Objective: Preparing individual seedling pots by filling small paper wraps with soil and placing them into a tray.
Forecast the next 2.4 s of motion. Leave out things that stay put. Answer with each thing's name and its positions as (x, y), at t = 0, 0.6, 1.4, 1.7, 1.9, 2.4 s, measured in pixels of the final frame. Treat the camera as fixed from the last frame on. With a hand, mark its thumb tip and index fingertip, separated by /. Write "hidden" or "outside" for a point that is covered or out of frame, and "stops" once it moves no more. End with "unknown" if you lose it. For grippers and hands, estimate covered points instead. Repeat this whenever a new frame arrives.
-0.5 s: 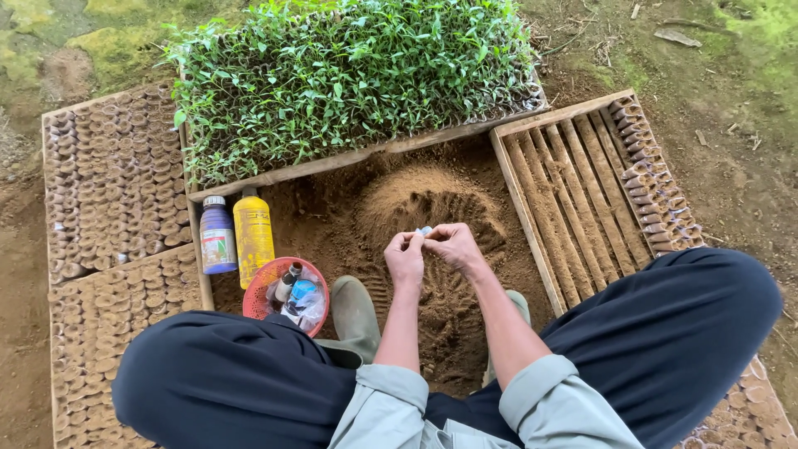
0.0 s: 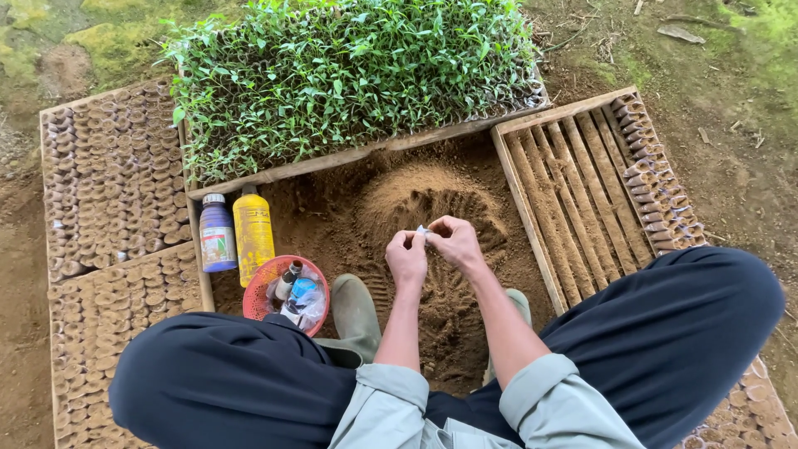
left hand: (423, 238)/(425, 239) (416, 234)/(417, 235) (415, 235)/(417, 239) (408, 230)/(413, 239) stops

